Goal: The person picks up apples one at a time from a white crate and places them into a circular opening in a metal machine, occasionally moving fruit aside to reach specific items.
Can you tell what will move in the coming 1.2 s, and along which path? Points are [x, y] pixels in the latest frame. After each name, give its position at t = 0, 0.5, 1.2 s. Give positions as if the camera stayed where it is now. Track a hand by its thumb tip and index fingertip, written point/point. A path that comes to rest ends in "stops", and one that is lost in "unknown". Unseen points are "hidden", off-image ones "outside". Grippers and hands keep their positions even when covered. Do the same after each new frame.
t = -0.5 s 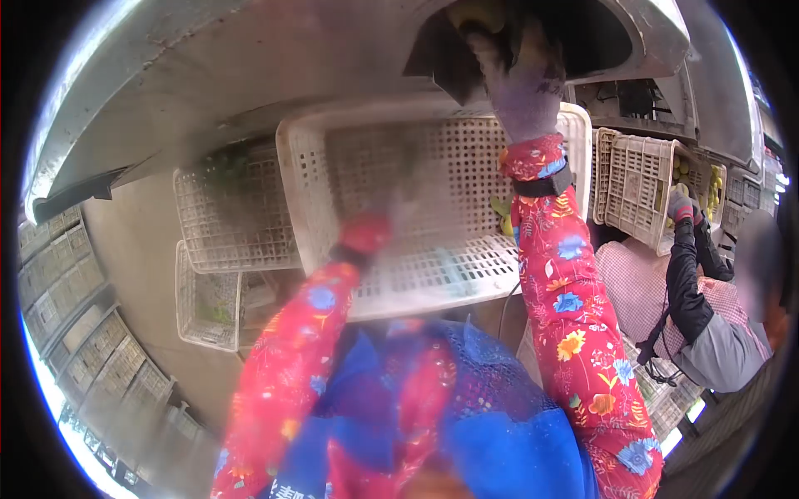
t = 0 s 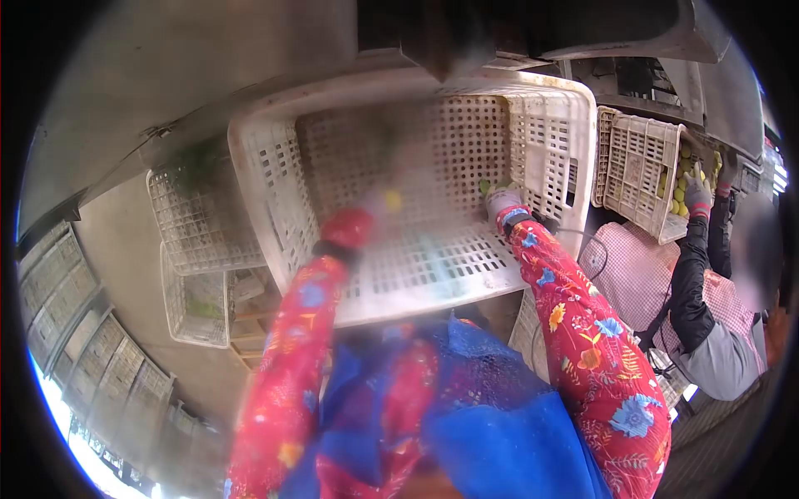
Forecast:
yellow apple with green leaves: [491, 192] [446, 204] [511, 113]
left hand: [394, 209]/[388, 182] [405, 215]/[390, 167] [408, 261]/[405, 149]
right hand: [489, 198]/[494, 193] [454, 254]/[479, 168] [485, 146]/[555, 84]

